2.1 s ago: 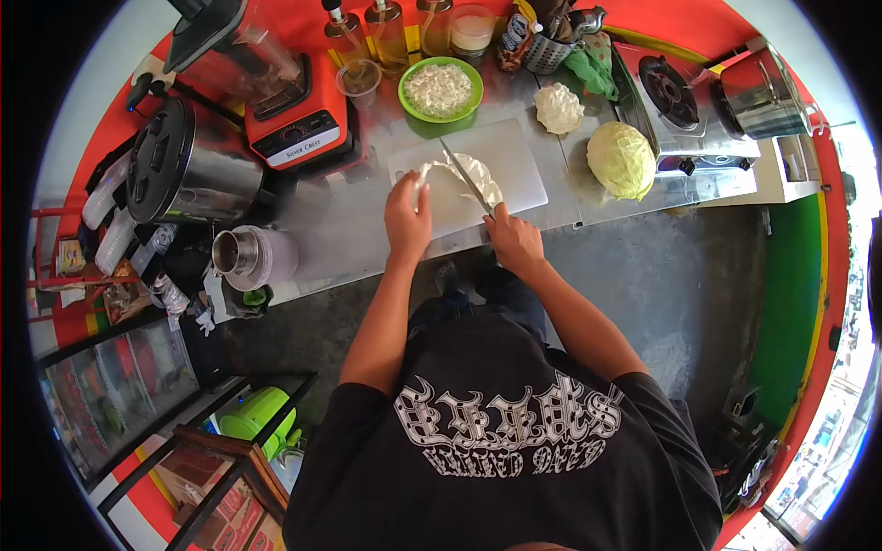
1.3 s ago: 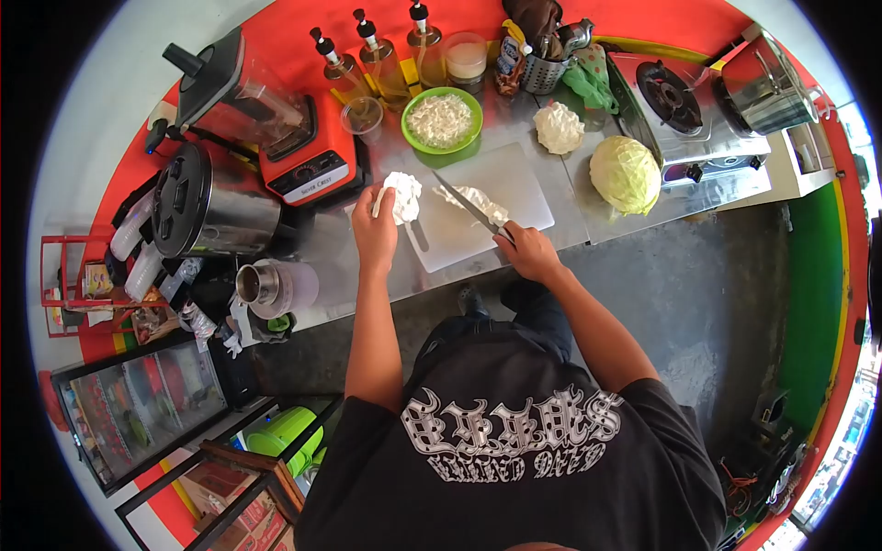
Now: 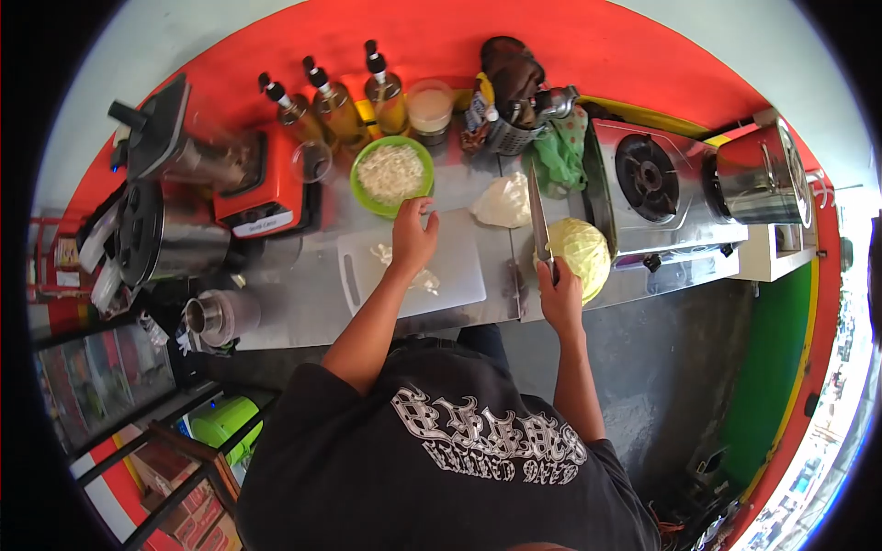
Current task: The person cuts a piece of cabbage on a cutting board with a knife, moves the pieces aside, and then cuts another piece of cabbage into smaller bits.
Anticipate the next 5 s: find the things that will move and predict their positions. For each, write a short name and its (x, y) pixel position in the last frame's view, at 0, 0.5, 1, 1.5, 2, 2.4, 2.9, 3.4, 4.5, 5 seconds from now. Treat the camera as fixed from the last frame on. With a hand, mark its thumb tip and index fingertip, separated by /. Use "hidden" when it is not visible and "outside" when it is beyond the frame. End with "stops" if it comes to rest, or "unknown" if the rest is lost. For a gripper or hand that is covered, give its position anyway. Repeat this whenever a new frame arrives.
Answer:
kitchen knife: (539, 225) (429, 273) (420, 290) (416, 287) (416, 278) (415, 282) (414, 276) (421, 278) (406, 268) (411, 275)
narrow white cabbage piece: (420, 277) (401, 269) (405, 280) (405, 282) (406, 275) (404, 276) (404, 276) (395, 277) (400, 279) (398, 270)
left hand: (435, 210)/(431, 197) (408, 276)/(398, 257) (404, 280)/(402, 256) (404, 279)/(402, 258) (404, 278)/(403, 255) (405, 278)/(404, 257) (404, 277)/(400, 255) (398, 274)/(392, 252) stops
right hand: (541, 261)/(546, 272) (444, 306)/(456, 303) (429, 318)/(443, 318) (422, 317)/(437, 318) (419, 309)/(433, 309) (417, 317)/(431, 316) (417, 306)/(428, 307) (419, 311)/(434, 310) (420, 307)/(426, 303) (421, 314)/(427, 310)

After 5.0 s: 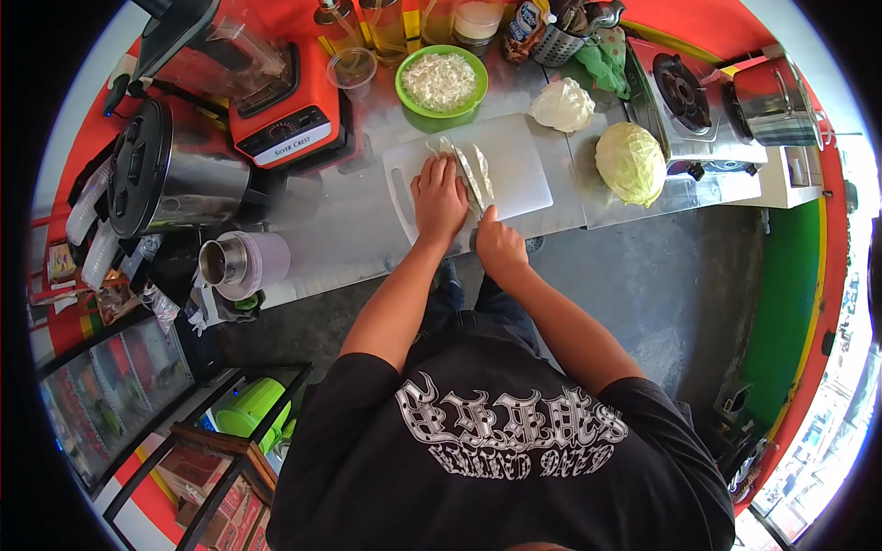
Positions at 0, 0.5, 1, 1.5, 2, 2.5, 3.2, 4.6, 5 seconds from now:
kitchen knife: (471, 183) (480, 175) (474, 177) (465, 182) (465, 181) (463, 181) (465, 182) (464, 182) (446, 184)
narrow white cabbage piece: (462, 175) (457, 172) (458, 175) (458, 181) (459, 185) (458, 184) (449, 174) (372, 193) (403, 186)
bunch of thin cabbage strips: (482, 169) (486, 173) (493, 171) (493, 171) (493, 171) (493, 171) (493, 171) (452, 178) (432, 190)
left hand: (459, 176)/(451, 153) (456, 176)/(448, 152) (454, 175)/(447, 156) (451, 173)/(450, 157) (451, 176)/(452, 158) (454, 174)/(454, 159) (455, 177)/(445, 163) (379, 201)/(373, 191) (403, 197)/(402, 184)
right hand: (486, 225)/(492, 221) (488, 212)/(502, 209) (479, 211)/(496, 210) (473, 217)/(489, 215) (482, 221)/(489, 216) (477, 226)/(484, 222) (483, 225)/(489, 219) (469, 216)/(484, 214) (459, 218)/(473, 212)

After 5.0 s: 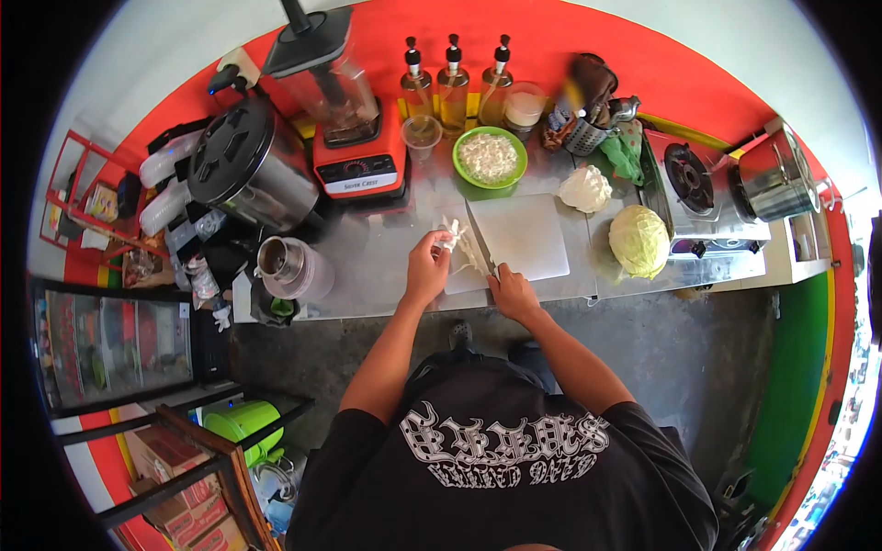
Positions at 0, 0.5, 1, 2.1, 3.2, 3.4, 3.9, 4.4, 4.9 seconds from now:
kitchen knife: (482, 244) (555, 260) (544, 258) (544, 270) (538, 258) (535, 263) (533, 254) stops
narrow white cabbage piece: (449, 237) (522, 256) (530, 254) (535, 253) (533, 250) stops
left hand: (447, 246)/(449, 235) (514, 254)/(528, 245) (533, 257)/(534, 246) (533, 250)/(535, 245) (532, 252)/(533, 248) (531, 250)/(532, 245) (529, 251)/(530, 248) (529, 255)/(530, 252) (527, 250)/(525, 246)
right hand: (489, 274)/(502, 271) (554, 290)/(564, 294) (547, 289)/(558, 292) (547, 297)/(558, 301) (540, 286)/(552, 285) (538, 288)/(547, 288) (539, 281)/(547, 280) stops

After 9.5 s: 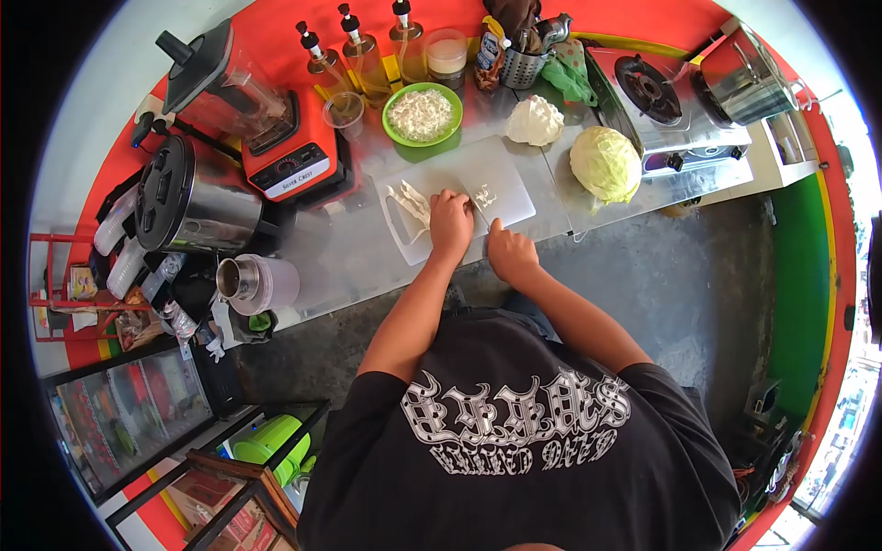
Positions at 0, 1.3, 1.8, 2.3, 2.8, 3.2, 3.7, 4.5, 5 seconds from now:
right hand: (487, 235)/(500, 229) (500, 225)/(511, 219) (509, 231)/(513, 227) (503, 225)/(505, 218) (490, 228)/(501, 213) (505, 232)/(505, 218) (506, 236)/(503, 217) (501, 241)/(500, 221) (496, 240)/(497, 222)

